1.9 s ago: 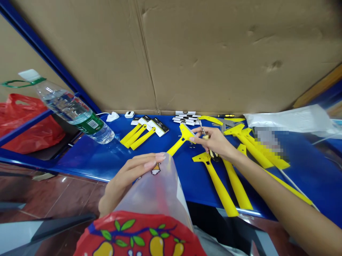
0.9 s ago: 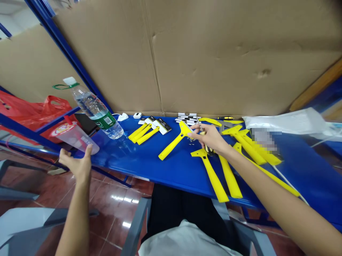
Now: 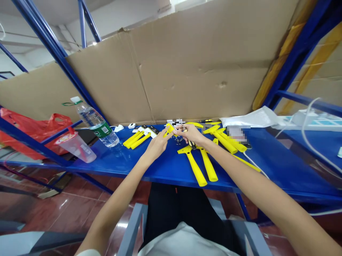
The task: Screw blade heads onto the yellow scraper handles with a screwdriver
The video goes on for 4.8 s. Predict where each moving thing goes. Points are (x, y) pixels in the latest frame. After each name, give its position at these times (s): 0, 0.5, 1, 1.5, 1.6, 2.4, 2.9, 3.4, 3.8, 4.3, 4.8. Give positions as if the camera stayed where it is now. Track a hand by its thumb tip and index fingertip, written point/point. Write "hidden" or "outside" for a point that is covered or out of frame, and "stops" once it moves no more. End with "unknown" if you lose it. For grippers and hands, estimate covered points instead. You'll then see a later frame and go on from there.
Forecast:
yellow scraper with blade head: (167, 134) (166, 135) (165, 135) (165, 135) (165, 135) (158, 159) (161, 163) stops
left hand: (164, 140)/(175, 131) (163, 142)/(174, 134) (162, 142)/(174, 134) (162, 141)/(174, 134) (162, 141)/(174, 134) (156, 154)/(149, 143) (161, 157)/(154, 148) stops
right hand: (171, 133)/(174, 129) (173, 132)/(173, 132) (172, 131)/(174, 132) (170, 130)/(174, 131) (169, 131)/(173, 131) (192, 139)/(191, 138) (189, 136)/(188, 136) (185, 141)/(184, 139) (185, 139)/(185, 140) (191, 136)/(187, 136) (184, 142)/(185, 141)

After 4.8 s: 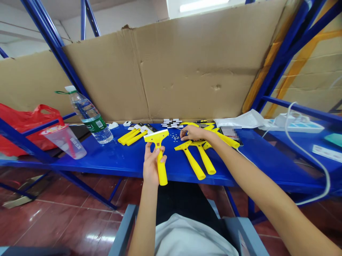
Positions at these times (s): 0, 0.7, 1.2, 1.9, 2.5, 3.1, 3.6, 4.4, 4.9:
yellow scraper with blade head: (160, 154) (161, 154) (160, 154) (161, 155) (162, 156) (152, 171) (154, 172) (157, 173) (157, 174)
black and yellow screwdriver: (188, 132) (189, 122) (179, 128) (180, 134) (182, 138) (177, 135) (196, 151) (187, 154) (186, 155)
left hand: (160, 149)/(152, 141) (160, 149)/(151, 141) (161, 147)/(152, 140) (163, 147)/(154, 140) (164, 149)/(155, 141) (150, 162)/(142, 156) (153, 163)/(147, 157) (159, 167)/(151, 160) (159, 169)/(152, 159)
right hand: (182, 140)/(182, 139) (178, 119)/(177, 120) (165, 134)/(166, 133) (164, 139)/(166, 136) (163, 142)/(170, 133) (165, 129)/(170, 128) (192, 156)/(187, 143) (187, 158)/(190, 152) (185, 158)/(187, 152)

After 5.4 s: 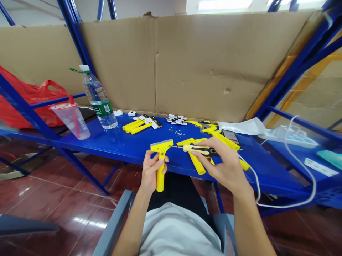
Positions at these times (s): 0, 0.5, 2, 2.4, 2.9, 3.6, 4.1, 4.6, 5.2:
right hand: (195, 152)/(196, 147) (191, 155)/(192, 146) (190, 157)/(187, 146) (191, 156)/(188, 146) (189, 158)/(188, 147) (188, 156)/(190, 145) (187, 157)/(188, 148) (186, 156)/(190, 145) (186, 156)/(189, 148)

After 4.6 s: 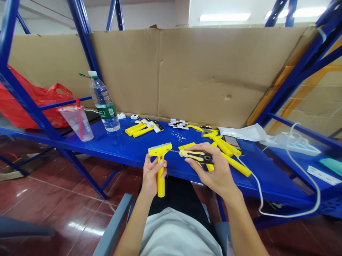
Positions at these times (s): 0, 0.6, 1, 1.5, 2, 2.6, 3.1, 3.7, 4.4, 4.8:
black and yellow screwdriver: (190, 154) (189, 155) (189, 154) (188, 153) (188, 152) (189, 152) (189, 153) (191, 153) (202, 139) (199, 141)
right hand: (188, 160)/(192, 149) (188, 160)/(192, 152) (188, 159)/(192, 151) (189, 159)/(191, 152) (190, 159)/(191, 151) (188, 158)/(192, 150) (187, 157)/(194, 153) (187, 153)/(196, 152) (202, 141)/(203, 137) (198, 143)/(199, 139)

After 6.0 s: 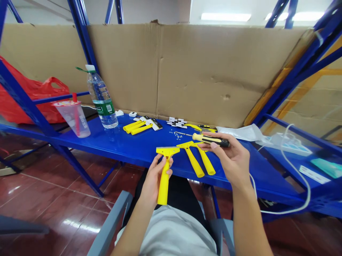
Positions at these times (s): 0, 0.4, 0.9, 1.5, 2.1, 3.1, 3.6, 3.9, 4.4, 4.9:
yellow scraper with blade head: (166, 171) (167, 174) (166, 173) (166, 173) (168, 172) (170, 172) (175, 171) (176, 169) (175, 171) (175, 171)
black and yellow screwdriver: (203, 138) (190, 146) (187, 148) (189, 150) (191, 151) (196, 152) (206, 158) (201, 154) (200, 153) (197, 154)
left hand: (167, 157)/(163, 152) (169, 158)/(165, 153) (168, 158)/(164, 153) (167, 158)/(163, 152) (170, 158)/(164, 153) (175, 161)/(167, 156) (179, 161)/(169, 155) (181, 159)/(171, 154) (178, 159)/(170, 154) (177, 160)/(169, 155)
right hand: (211, 142)/(210, 136) (198, 149)/(195, 143) (195, 151)/(192, 145) (197, 151)/(193, 146) (198, 153)/(195, 145) (205, 155)/(203, 147) (207, 171)/(213, 153) (202, 163)/(202, 143) (200, 160)/(198, 148) (196, 160)/(196, 147)

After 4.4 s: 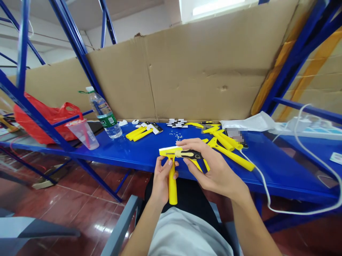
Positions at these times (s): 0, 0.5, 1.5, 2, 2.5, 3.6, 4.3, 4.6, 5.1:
black and yellow screwdriver: (184, 154) (182, 154) (180, 161) (181, 161) (180, 160) (181, 160) (181, 163) stops
right hand: (187, 161)/(180, 149) (183, 160)/(178, 148) (177, 168)/(178, 156) (178, 166)/(176, 158) (177, 167)/(178, 157) (178, 167)/(176, 159) (176, 166)/(176, 163) stops

